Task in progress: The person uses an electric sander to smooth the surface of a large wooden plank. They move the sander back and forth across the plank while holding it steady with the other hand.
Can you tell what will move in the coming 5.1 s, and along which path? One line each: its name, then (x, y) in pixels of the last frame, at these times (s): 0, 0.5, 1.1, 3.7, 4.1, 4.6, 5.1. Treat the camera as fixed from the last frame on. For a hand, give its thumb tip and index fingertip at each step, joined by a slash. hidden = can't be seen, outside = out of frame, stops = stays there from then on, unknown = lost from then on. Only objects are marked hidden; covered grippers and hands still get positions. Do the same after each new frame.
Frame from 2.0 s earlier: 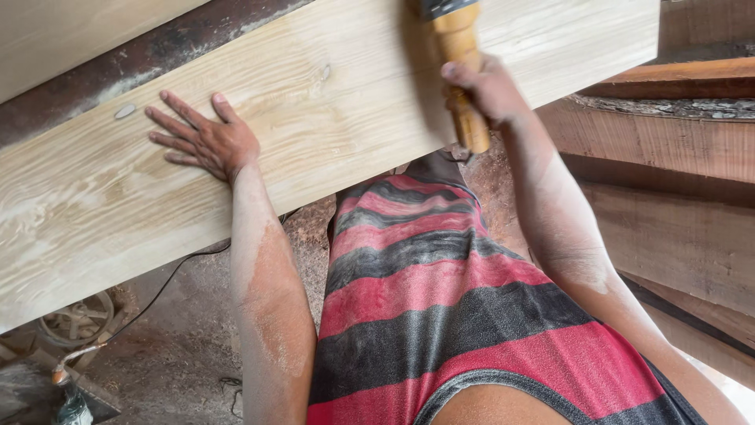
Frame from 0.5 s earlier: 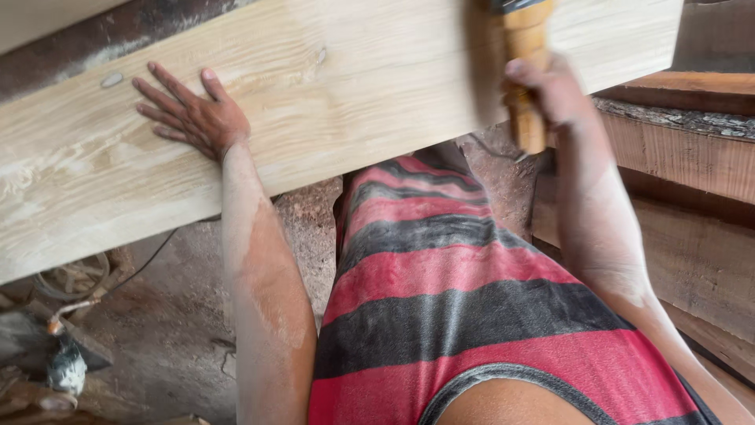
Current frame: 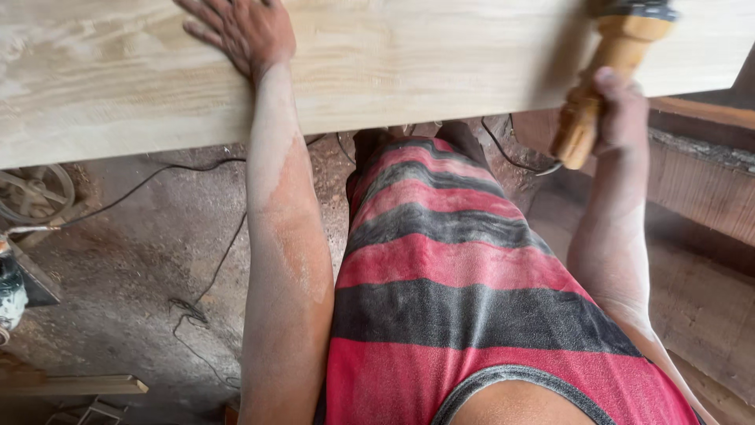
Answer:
yellow and black electric sander: (609, 68) (435, 101) (596, 103) (324, 124) (429, 123) (389, 120) (469, 128)
right hand: (601, 75)/(587, 76) (430, 134)/(435, 109) (589, 100)/(583, 103) (319, 152)/(328, 132) (412, 134)/(415, 129) (371, 140)/(378, 126) (456, 126)/(459, 122)

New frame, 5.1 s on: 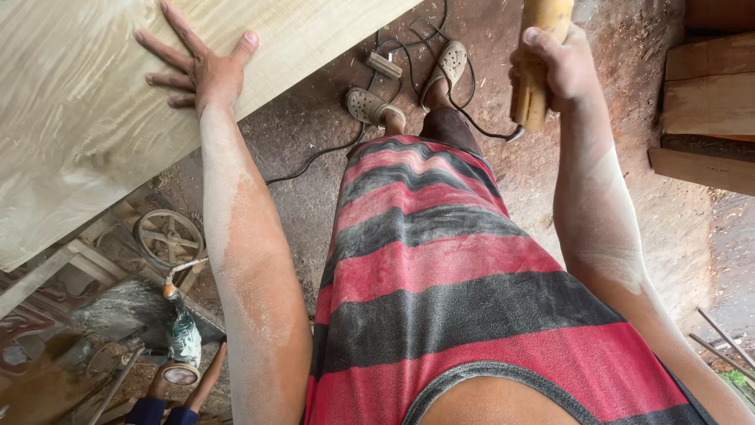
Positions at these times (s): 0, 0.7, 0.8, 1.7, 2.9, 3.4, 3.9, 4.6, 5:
yellow and black electric sander: (543, 35) (539, 17) (572, 11) outside outside outside outside (373, 39) outside
left hand: (253, 46)/(162, 12) (256, 50)/(166, 12) (254, 52)/(163, 13) (251, 65)/(162, 31) (263, 73)/(174, 39) (263, 76)/(176, 38) (261, 68)/(176, 38) (274, 87)/(247, 58) (304, 106)/(262, 73)
right hand: (526, 38)/(527, 34) (525, 19)/(525, 16) outside/(558, 0) (616, 0)/(608, 3) outside outside outside (370, 67)/(375, 53) (486, 3)/(485, 5)

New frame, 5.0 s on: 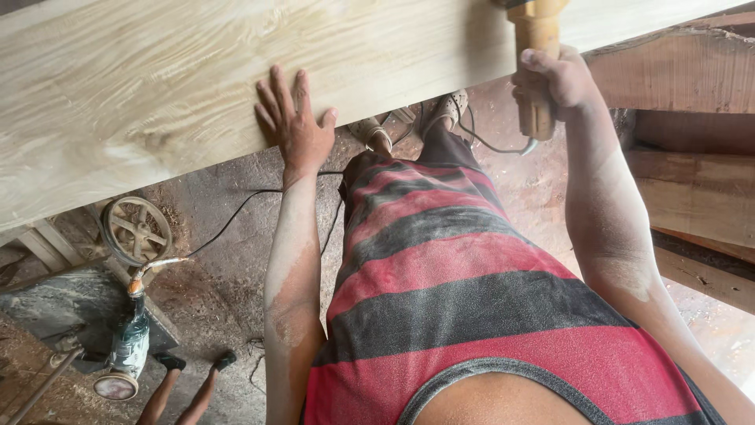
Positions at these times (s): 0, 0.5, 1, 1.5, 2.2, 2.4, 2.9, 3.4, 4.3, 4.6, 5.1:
yellow and black electric sander: (537, 45) (472, 29) (549, 20) (626, 25) (519, 5) (560, 5) (645, 17) (560, 16) (614, 12) (554, 37) (424, 48)
left hand: (331, 110)/(299, 68) (376, 58)/(330, 25) (370, 18)/outside (350, 15)/outside (345, 21)/outside (345, 22)/outside (343, 19)/outside (346, 20)/outside outside outside (261, 9)/outside
right hand: (529, 51)/(523, 54) (458, 39)/(459, 43) (534, 16)/(532, 19) outside outside/(504, 2) outside outside (545, 35)/(544, 31) (596, 33)/(587, 38) (537, 61)/(532, 65) (414, 71)/(420, 67)

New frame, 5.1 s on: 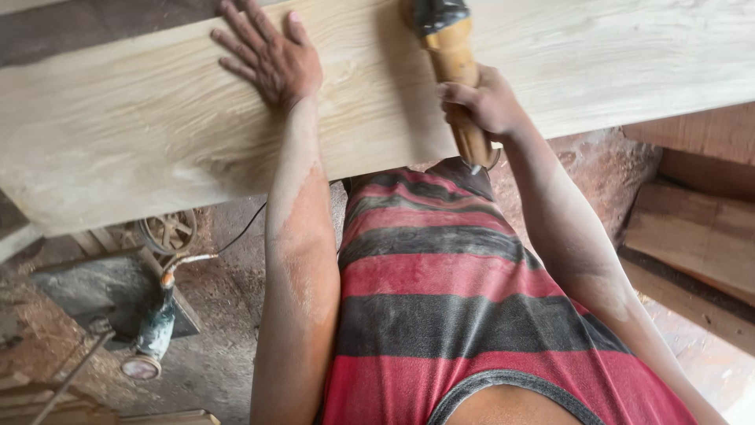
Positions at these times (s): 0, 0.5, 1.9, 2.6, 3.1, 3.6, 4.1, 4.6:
yellow and black electric sander: (454, 68) (566, 60) (592, 73) (459, 87) (555, 91) (560, 88) (603, 82) (562, 94)
left hand: (291, 13)/outside (294, 14)/outside (286, 12)/outside (286, 13)/outside (447, 74)/(419, 22) (401, 70)/(377, 21) (399, 76)/(381, 27) (400, 78)/(383, 28)
right hand: (443, 90)/(447, 86) (559, 50)/(555, 53) (588, 61)/(580, 72) (449, 108)/(455, 102) (549, 86)/(542, 90) (548, 83)/(542, 99) (593, 79)/(587, 83) (546, 115)/(543, 114)

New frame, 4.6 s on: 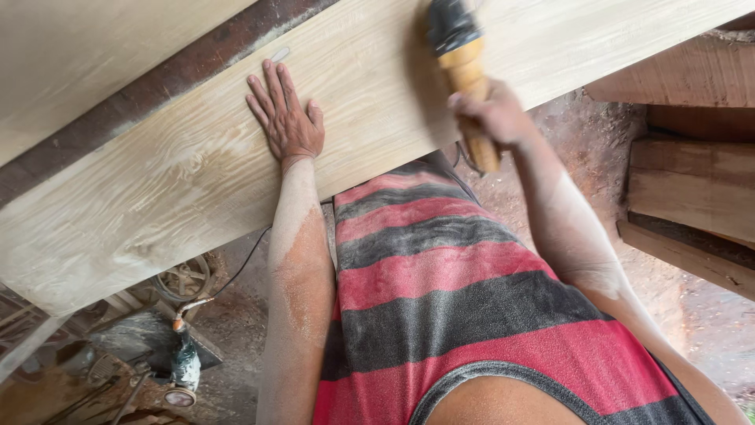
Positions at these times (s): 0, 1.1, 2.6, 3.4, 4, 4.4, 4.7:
yellow and black electric sander: (465, 77) (446, 40) (465, 121) (476, 116) (437, 125) (455, 122) (425, 134)
right hand: (453, 103)/(457, 100) (439, 63)/(445, 52) (453, 142)/(454, 139) (465, 134)/(466, 128) (428, 146)/(435, 138) (442, 132)/(443, 127) (418, 148)/(422, 134)

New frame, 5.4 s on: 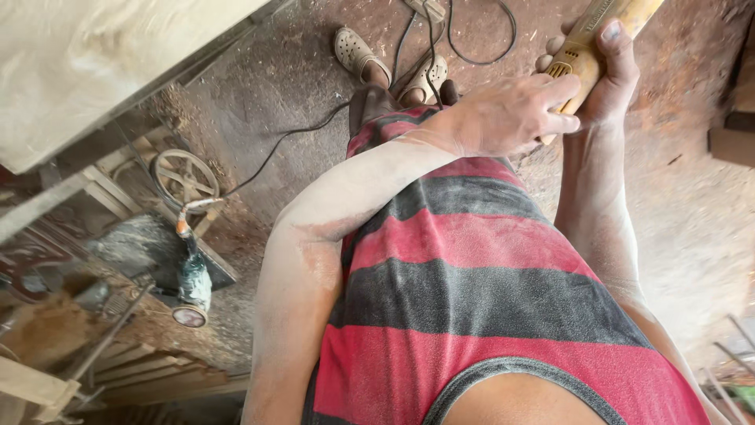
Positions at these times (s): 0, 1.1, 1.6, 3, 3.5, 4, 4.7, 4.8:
yellow and black electric sander: (596, 47) (719, 72) (696, 128) (530, 14) (509, 28) (444, 84) (506, 75) (491, 76)
black power cord: (301, 130) (371, 117) (389, 195) (307, 165) stops
left hand: (554, 140)/(580, 127) (283, 106)/(273, 103) (330, 113)/(337, 77) (496, 140)/(531, 100) (482, 138)/(503, 104) outside outside outside
right hand: (617, 28)/(576, 28) outside/(726, 46) (737, 117)/(706, 108) (507, 48)/(498, 24) (488, 60)/(484, 48) (436, 129)/(441, 95) (484, 101)/(486, 90) (474, 103)/(481, 81)

